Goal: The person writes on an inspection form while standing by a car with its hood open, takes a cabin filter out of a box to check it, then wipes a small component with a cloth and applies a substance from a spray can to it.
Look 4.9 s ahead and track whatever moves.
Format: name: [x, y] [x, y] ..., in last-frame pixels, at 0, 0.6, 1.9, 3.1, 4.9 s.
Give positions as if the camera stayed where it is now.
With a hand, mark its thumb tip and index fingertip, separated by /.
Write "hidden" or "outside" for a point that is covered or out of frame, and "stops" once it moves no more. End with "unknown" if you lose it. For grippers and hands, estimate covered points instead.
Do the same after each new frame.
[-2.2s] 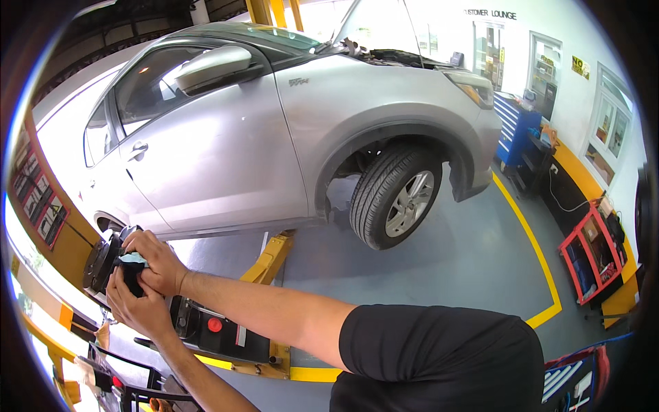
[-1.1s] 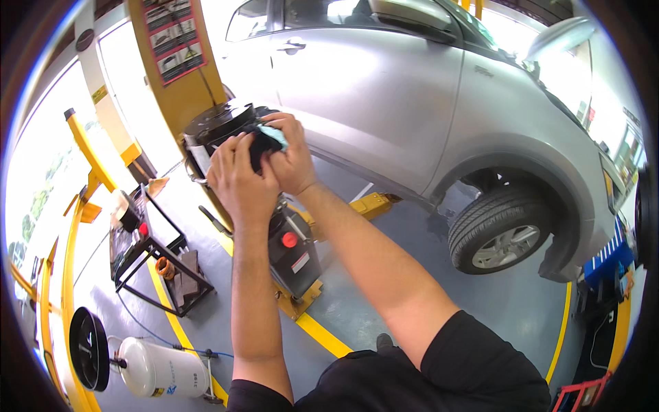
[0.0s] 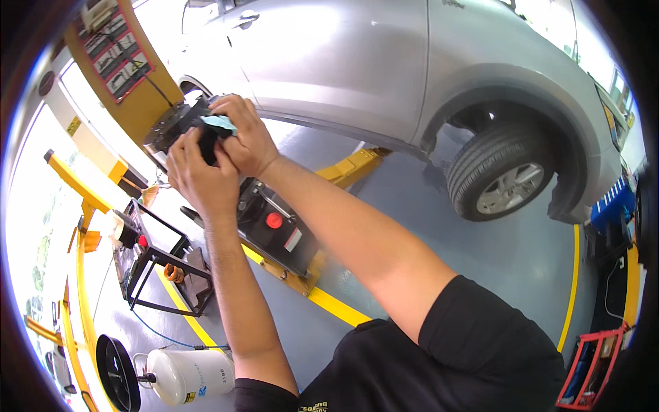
light blue cloth: [218, 123] [224, 126] [226, 134] [212, 155] [237, 157]
left hand: [216, 145]/[199, 128] [218, 148]/[201, 132] [225, 153]/[208, 140] [221, 170]/[205, 159] [244, 170]/[222, 159]
right hand: [227, 140]/[217, 114] [227, 142]/[219, 118] [234, 149]/[225, 127] [223, 164]/[215, 143] [243, 168]/[235, 145]

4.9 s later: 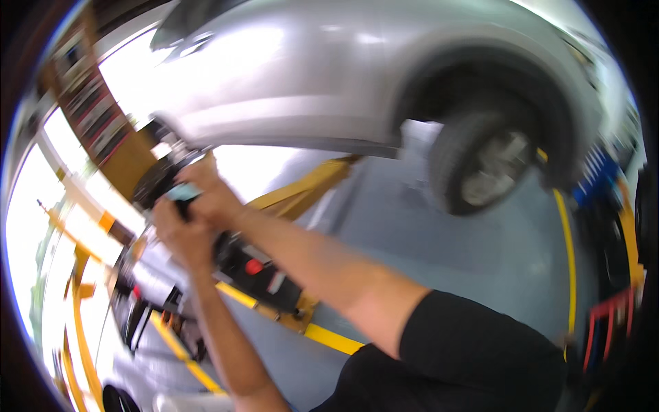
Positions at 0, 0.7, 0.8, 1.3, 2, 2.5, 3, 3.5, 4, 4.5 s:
light blue cloth: [182, 193] [188, 185] [187, 170] [174, 168] [174, 183] [180, 179] [182, 194] [180, 200] [182, 198] [195, 198]
left hand: [191, 205]/[169, 197] [186, 210]/[170, 200] [187, 198]/[173, 189] [183, 197]/[169, 191] [180, 208]/[166, 197] [186, 207]/[168, 198] [179, 219]/[159, 206] [182, 220]/[166, 209] [182, 216]/[168, 206] [194, 218]/[176, 209]
right hand: [190, 204]/[179, 180] [188, 192]/[177, 177] [188, 176]/[177, 162] [178, 170]/[167, 162] [176, 185]/[163, 176] [179, 182]/[168, 173] [177, 202]/[167, 189] [186, 212]/[173, 192] [189, 205]/[181, 190] [196, 204]/[187, 190]

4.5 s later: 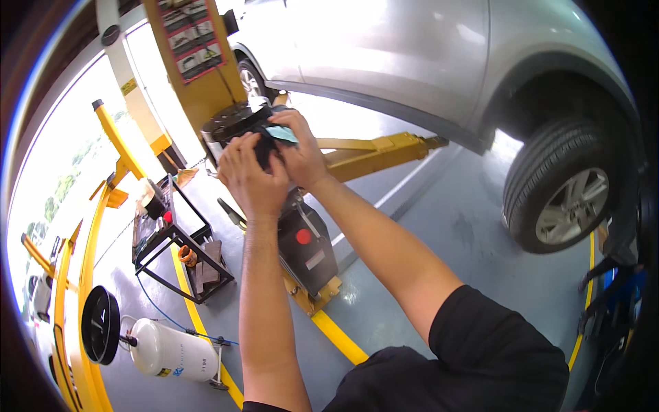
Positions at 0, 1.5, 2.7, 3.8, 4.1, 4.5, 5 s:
light blue cloth: [281, 134] [282, 149] [283, 157] [284, 165] [285, 168] [290, 170] [293, 177]
left hand: [272, 154]/[256, 137] [268, 168]/[255, 152] [273, 175]/[261, 160] [273, 180]/[261, 165] [276, 183]/[265, 170] [279, 188]/[268, 175] [280, 193]/[270, 179]
right hand: [279, 141]/[276, 123] [278, 154]/[275, 139] [279, 161]/[279, 147] [280, 173]/[283, 155] [283, 174]/[284, 158] [286, 176]/[286, 161] [290, 181]/[289, 167]

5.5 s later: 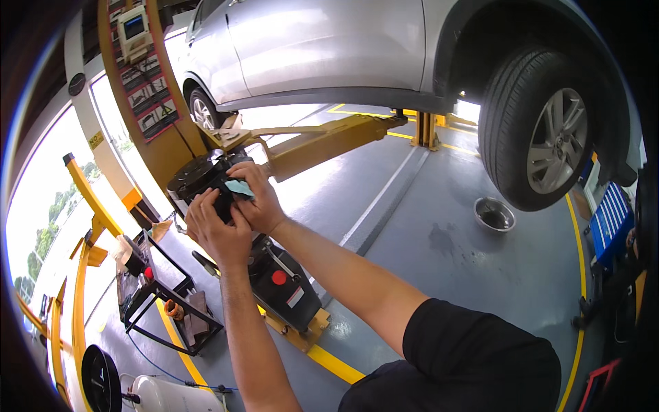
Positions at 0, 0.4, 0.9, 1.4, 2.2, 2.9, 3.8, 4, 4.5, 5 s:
light blue cloth: [239, 187] [240, 190] [244, 195] [247, 198] [251, 204] [257, 212] [256, 218] [263, 218] [257, 219] [245, 219]
left hand: [231, 206]/[216, 192] [232, 209]/[218, 195] [236, 213]/[222, 200] [239, 217]/[224, 204] unknown
right hand: [235, 194]/[235, 176] [237, 197]/[236, 179] [243, 202]/[240, 183] [245, 206]/[242, 188] [248, 210]/[247, 193] [254, 214]/[252, 201] [254, 224]/[252, 208] [259, 224]/[257, 207] [253, 224]/[250, 209] [247, 230]/[246, 211]

